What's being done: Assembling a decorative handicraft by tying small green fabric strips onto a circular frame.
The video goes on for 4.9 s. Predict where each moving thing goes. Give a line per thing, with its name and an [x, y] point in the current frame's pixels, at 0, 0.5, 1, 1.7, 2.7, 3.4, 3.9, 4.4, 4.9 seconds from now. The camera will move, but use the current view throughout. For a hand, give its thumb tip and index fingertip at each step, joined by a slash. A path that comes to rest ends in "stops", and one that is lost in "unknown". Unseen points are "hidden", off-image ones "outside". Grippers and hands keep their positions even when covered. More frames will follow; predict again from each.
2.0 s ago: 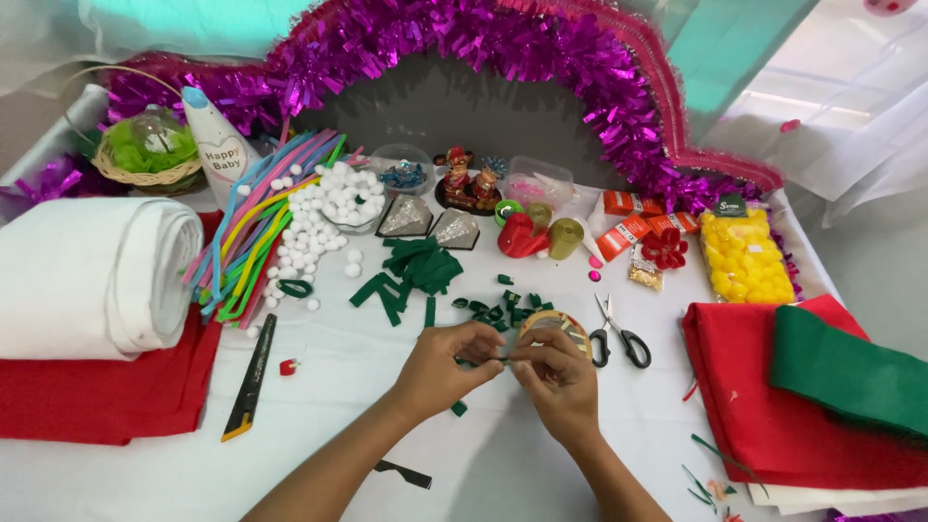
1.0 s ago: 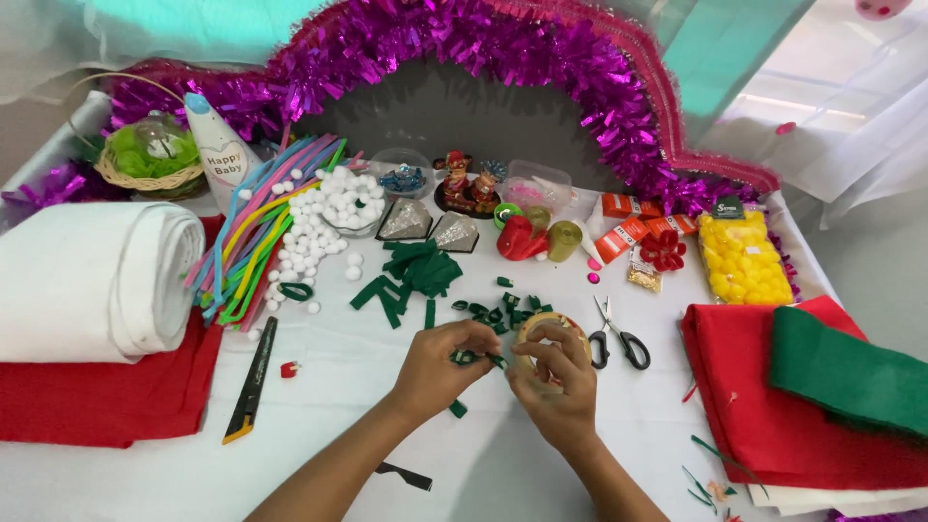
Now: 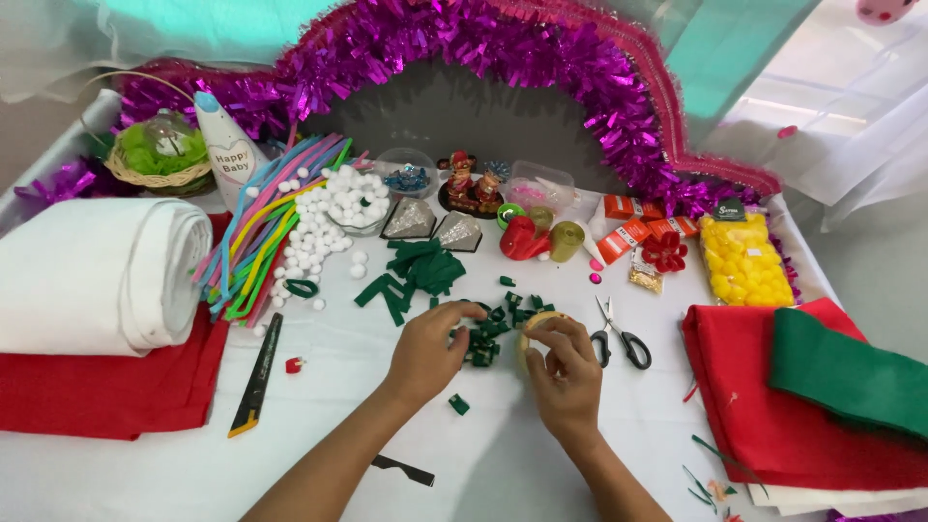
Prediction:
small green felt strip: [467, 351] [427, 337] stops
small green felt strip: hidden hidden hidden [383, 293] [451, 330] [472, 358] [464, 351] [471, 354] [511, 363]
left hand: [463, 328]/[484, 314] [378, 285]/[400, 269] [363, 289]/[379, 268] [378, 296]/[392, 296] [455, 332]/[492, 326] [509, 369]/[500, 357] [503, 355]/[493, 346] [506, 359]/[495, 341] [511, 370]/[506, 349]
right hand: [532, 348]/[527, 338] [585, 338]/[564, 346] [564, 369]/[558, 371] [568, 356]/[562, 362] [542, 363]/[544, 345] [543, 355]/[548, 337] [539, 361]/[542, 345] [533, 359]/[534, 348] [519, 363]/[564, 314]

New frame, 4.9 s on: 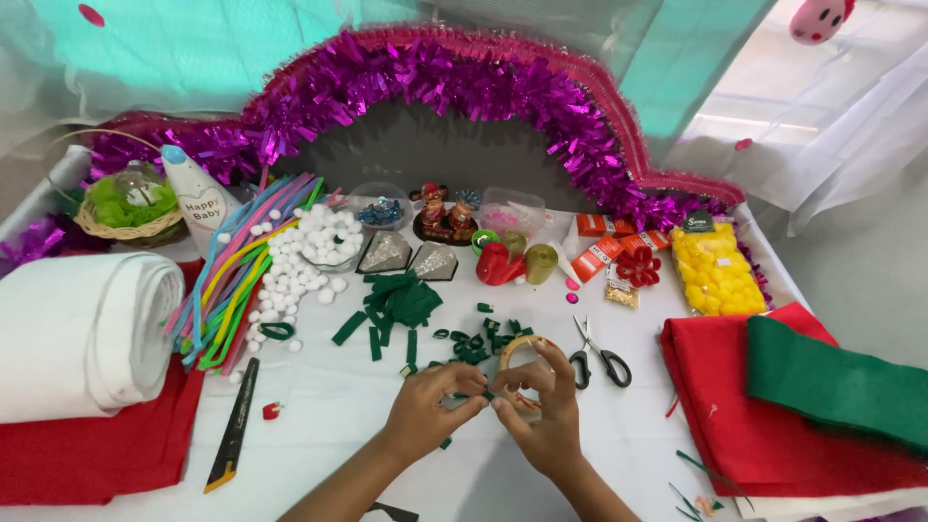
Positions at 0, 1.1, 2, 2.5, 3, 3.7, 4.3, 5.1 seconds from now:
small green felt strip: [487, 396] [486, 391] [470, 373] [470, 372] [470, 373] [472, 376] [469, 377] [484, 382]
left hand: [489, 402]/[483, 381] [489, 396]/[480, 374] [476, 379]/[461, 363] [473, 377]/[459, 362] [475, 378]/[460, 362] [476, 379]/[472, 371] [469, 378]/[470, 369] [485, 391]/[477, 378]
right hand: [494, 396]/[534, 344] [492, 393]/[536, 342] [520, 407]/[490, 364] [515, 407]/[486, 368] [513, 405]/[487, 364] [516, 407]/[489, 362] [515, 406]/[488, 361] [507, 395]/[495, 382]

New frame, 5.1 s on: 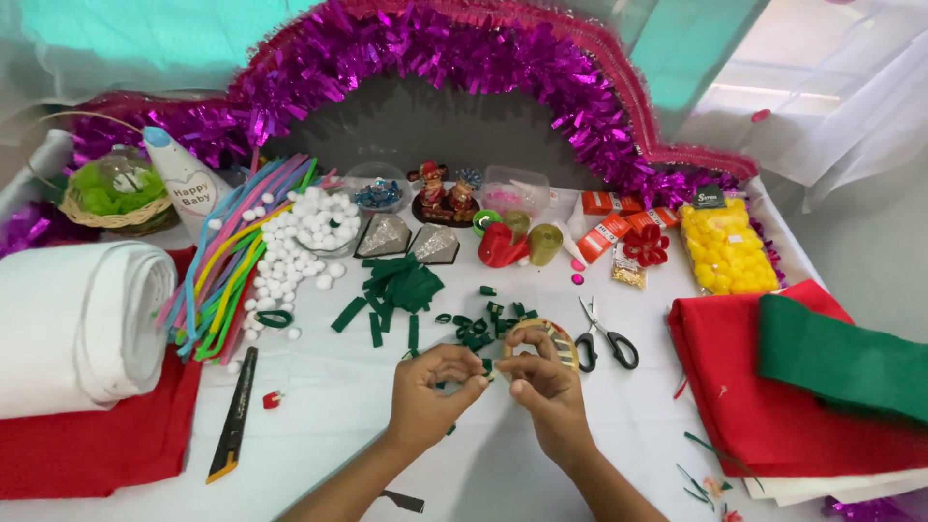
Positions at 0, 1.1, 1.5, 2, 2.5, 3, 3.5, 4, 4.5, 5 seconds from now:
small green felt strip: [486, 370] [496, 392] [495, 385] [494, 385] [495, 385] [494, 387] [498, 393] [499, 398] stops
left hand: [487, 379]/[479, 365] [498, 391]/[483, 397] [494, 386]/[480, 388] [491, 382]/[483, 384] [492, 382]/[488, 384] [495, 383]/[486, 392] [494, 387]/[488, 393] [489, 387]/[496, 401] [492, 388]/[490, 401] [501, 391]/[500, 392]
right hand: [510, 383]/[498, 370] [497, 387]/[497, 378] [498, 390]/[492, 384] [491, 388]/[497, 388] [492, 390]/[498, 390] [497, 386]/[499, 390] [497, 392]/[501, 399] [497, 398]/[501, 405] stops

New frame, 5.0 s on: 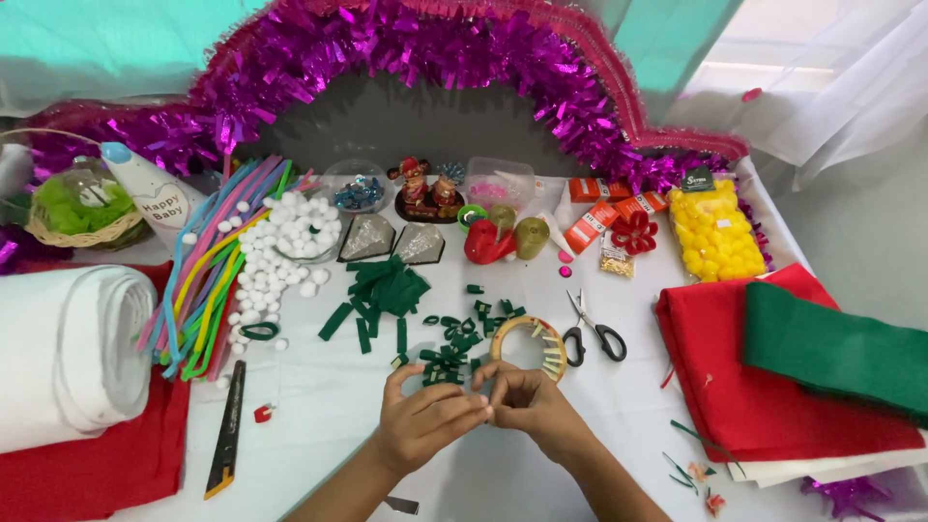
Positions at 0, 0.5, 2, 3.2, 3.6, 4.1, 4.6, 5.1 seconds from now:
left hand: [486, 405]/[485, 409] [468, 383]/[465, 384] [359, 333]/[381, 305] [333, 320]/[356, 312] [325, 323]/[341, 293] [353, 337]/[354, 321] [358, 329]/[357, 334] [356, 334]/[358, 329]
right hand: [481, 412]/[491, 413] [490, 385]/[488, 379] [547, 344]/[527, 335] [548, 376]/[535, 377] [551, 375]/[543, 378] [555, 358]/[540, 359] [554, 358]/[540, 358] [554, 346]/[544, 351]

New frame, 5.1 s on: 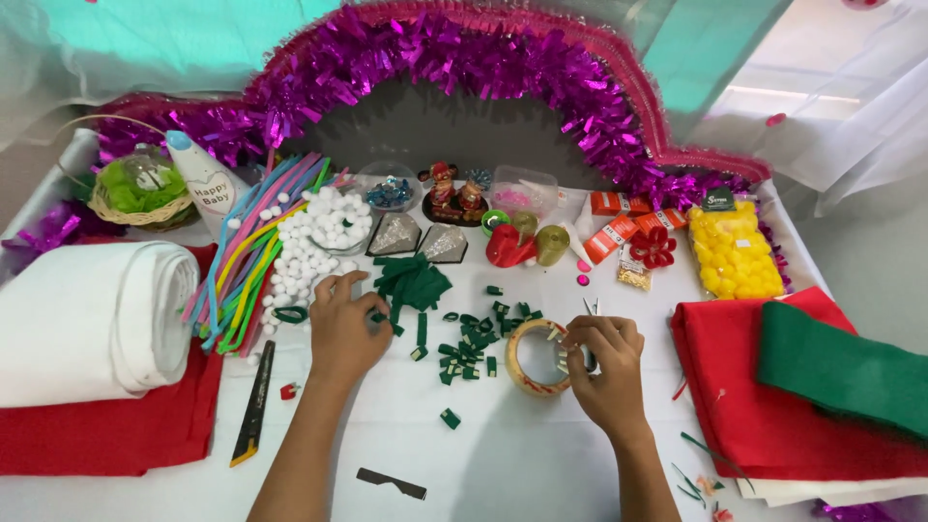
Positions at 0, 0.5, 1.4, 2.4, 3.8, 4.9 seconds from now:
small green felt strip: hidden hidden [365, 309] [473, 328] [474, 349] [474, 347]
left hand: [384, 324]/[386, 320] [355, 291]/[364, 295] [374, 298]/[390, 280] [471, 336]/[471, 314] [475, 353]/[472, 329] [469, 350]/[469, 333]
right hand: [575, 347]/[566, 350] [573, 348]/[560, 347] [557, 346]/[545, 350] [493, 340]/[512, 318] [473, 353]/[504, 326] [475, 352]/[508, 321]

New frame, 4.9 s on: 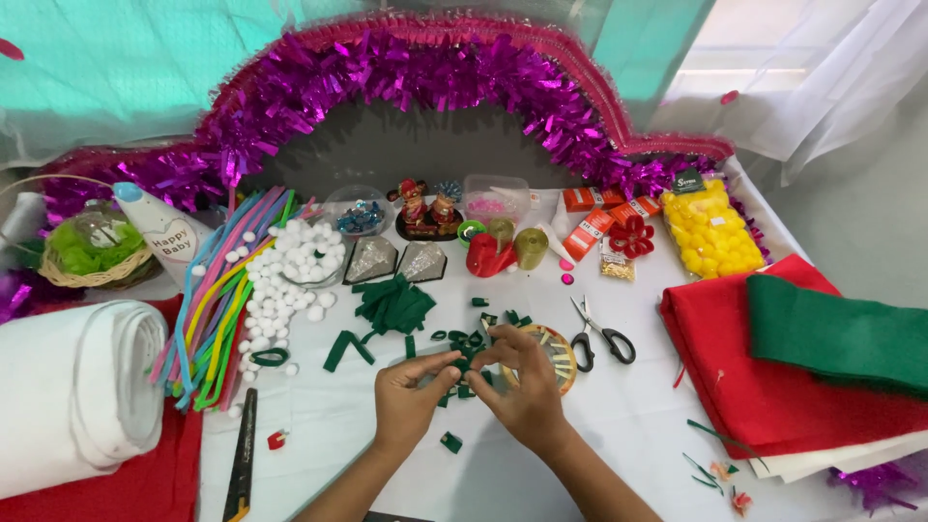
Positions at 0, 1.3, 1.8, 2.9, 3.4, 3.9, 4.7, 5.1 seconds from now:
right hand: [465, 372]/[494, 335] [467, 374]/[495, 331] [474, 372]/[485, 333] [466, 377]/[469, 366] [465, 372]/[478, 371] [469, 367]/[476, 362] [469, 366]/[475, 360] [477, 367]/[470, 354]

